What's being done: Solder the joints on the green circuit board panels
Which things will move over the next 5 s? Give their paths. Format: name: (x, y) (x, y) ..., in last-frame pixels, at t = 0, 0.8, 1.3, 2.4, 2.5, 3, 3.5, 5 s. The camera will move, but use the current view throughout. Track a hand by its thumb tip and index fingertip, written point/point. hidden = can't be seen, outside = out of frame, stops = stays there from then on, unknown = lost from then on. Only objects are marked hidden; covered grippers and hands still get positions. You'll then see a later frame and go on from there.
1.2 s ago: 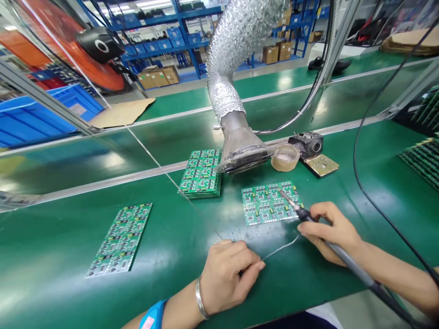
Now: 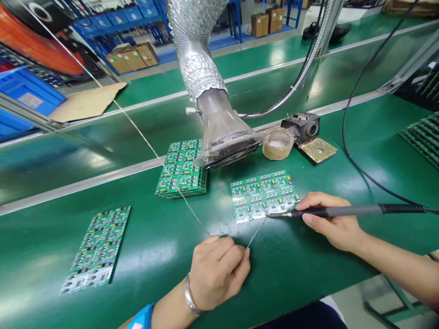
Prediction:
soldering iron: (340, 211) (348, 210) (363, 205) (362, 206) (363, 207) (379, 203) (382, 204) (359, 212)
solder wire: (151, 148) (150, 136) (159, 122) (159, 132) (159, 130) (165, 125) (172, 143) (171, 136)
left hand: (245, 249)/(242, 261) (251, 245)/(246, 258) (271, 242)/(265, 259) (277, 233)/(268, 248) (277, 233)/(268, 248) (292, 233)/(286, 246) (292, 227)/(286, 239) (275, 224)/(271, 236)
right hand: (303, 215)/(300, 212) (311, 212)/(308, 209) (326, 207)/(322, 204) (325, 208)/(322, 205) (325, 208)/(322, 205) (347, 202)/(343, 199) (342, 204)/(339, 202) (325, 211)/(323, 207)

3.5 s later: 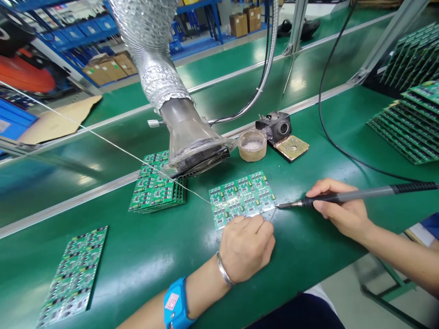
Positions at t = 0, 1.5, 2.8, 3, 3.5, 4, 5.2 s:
soldering iron: (346, 196) (326, 207) (302, 180) (296, 176) (297, 176) (301, 178) (311, 179)
solder wire: (137, 158) (136, 151) (64, 159) stops
green circuit board panel: (243, 199) (243, 199) (246, 199) (246, 199) (244, 200) (245, 203) (218, 235)
left hand: (268, 228)/(263, 241) (252, 227)/(248, 240) (231, 235)/(217, 187) (231, 231)/(216, 186) (231, 232)/(208, 191) (229, 232)/(207, 192) (193, 287)/(110, 245)
right hand: (313, 200)/(310, 198) (297, 209)/(295, 205) (278, 166)/(272, 154) (278, 169)/(272, 163) (272, 175)/(273, 164) (275, 177)/(275, 164) (286, 175)/(285, 164)

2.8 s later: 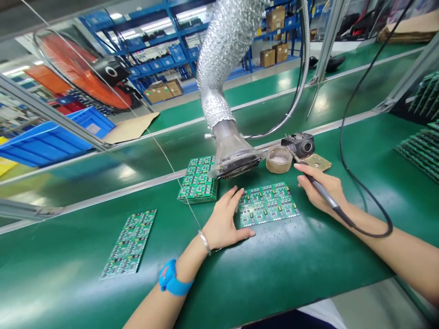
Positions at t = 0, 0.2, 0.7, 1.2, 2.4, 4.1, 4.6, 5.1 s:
green circuit board panel: (268, 204) (268, 204) (267, 204) (268, 206) (252, 222) (133, 242) (126, 244) (126, 244)
left hand: (254, 234)/(244, 190) (253, 230)/(244, 189) (254, 231)/(242, 190) (252, 230)/(241, 190) (227, 261)/(193, 208) (140, 267)/(96, 263) (188, 227)/(178, 202) (202, 194)/(175, 177)
right hand: (300, 177)/(295, 167) (300, 180)/(295, 175) (295, 185)/(296, 176) (297, 187)/(298, 176) (307, 186)/(307, 176) unknown

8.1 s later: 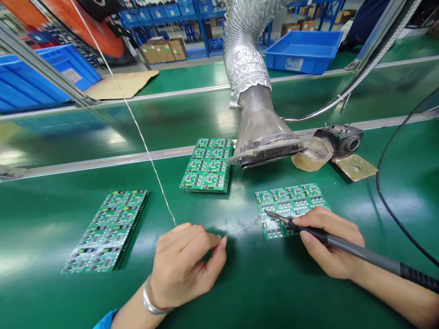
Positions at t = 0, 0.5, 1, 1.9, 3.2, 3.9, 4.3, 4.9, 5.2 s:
soldering iron: (340, 243) (338, 246) (349, 244) (347, 248) (369, 223) (359, 233) (367, 231) (366, 234) (371, 232)
solder wire: (145, 144) (150, 147) (156, 146) (167, 144) (209, 133) (210, 154) (213, 152) (216, 154) (219, 154)
left hand: (221, 239)/(219, 250) (226, 235)/(224, 246) (231, 235)/(231, 243) (240, 232)/(236, 243) (271, 234)/(263, 251) (267, 227)/(261, 243) (270, 225)/(263, 241) (274, 223)/(267, 235) (277, 223)/(271, 234)
right hand: (305, 230)/(295, 225) (304, 232)/(295, 226) (312, 230)/(304, 224) (310, 233)/(300, 227) (331, 217)/(333, 211) (321, 226)/(319, 219) (328, 222)/(326, 217) (327, 224)/(326, 219) (331, 223)/(332, 218)

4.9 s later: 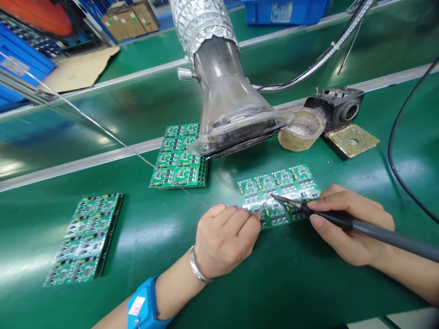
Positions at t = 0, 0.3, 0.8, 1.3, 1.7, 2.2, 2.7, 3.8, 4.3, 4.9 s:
soldering iron: (360, 226) (366, 222) (374, 223) (389, 193) (375, 207) (376, 209) (384, 210) (394, 208) (391, 214) (362, 249)
solder wire: (130, 149) (132, 149) (133, 145) (142, 157) (169, 132) (155, 148) (159, 144) (165, 131) (170, 142) (176, 140)
left hand: (257, 216)/(250, 230) (261, 216)/(253, 229) (262, 216)/(259, 221) (294, 242)/(299, 246) (267, 219)/(269, 224) (269, 214)/(271, 221) (274, 212)/(274, 219) (289, 207)/(290, 206) (287, 202)/(288, 201) (305, 235)/(320, 234)
right hand: (315, 214)/(312, 210) (321, 211)/(320, 207) (327, 213)/(326, 208) (348, 193)/(349, 185) (333, 203)/(333, 196) (331, 205)/(332, 198) (338, 204)/(337, 198) (344, 202)/(347, 196) (343, 207)/(342, 200) (316, 222)/(323, 224)

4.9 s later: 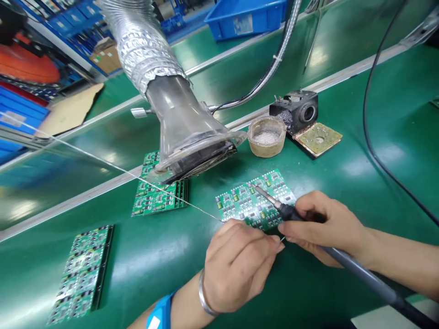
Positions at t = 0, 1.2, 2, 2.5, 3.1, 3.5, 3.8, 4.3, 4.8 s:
soldering iron: (333, 250) (373, 204) (376, 206) (371, 206) (382, 200) (383, 204) (392, 205) (329, 271) (310, 283)
solder wire: (134, 175) (116, 159) (124, 164) (127, 169) (127, 168) (133, 173) (123, 161) (62, 163) (69, 167)
left hand: (273, 245)/(281, 244) (248, 238)/(249, 247) (255, 232)/(256, 239) (259, 228)/(259, 237) (269, 223)/(263, 236) (272, 219)/(266, 230) (251, 235)/(251, 241) (212, 290)/(211, 312) (209, 292)/(205, 314)
right hand: (290, 228)/(298, 228) (324, 200)/(323, 197) (328, 199)/(327, 195) (324, 200)/(322, 196) (334, 194)/(333, 193) (330, 197)/(330, 194) (336, 196)/(336, 191) (295, 258)/(286, 257) (277, 266)/(264, 265)

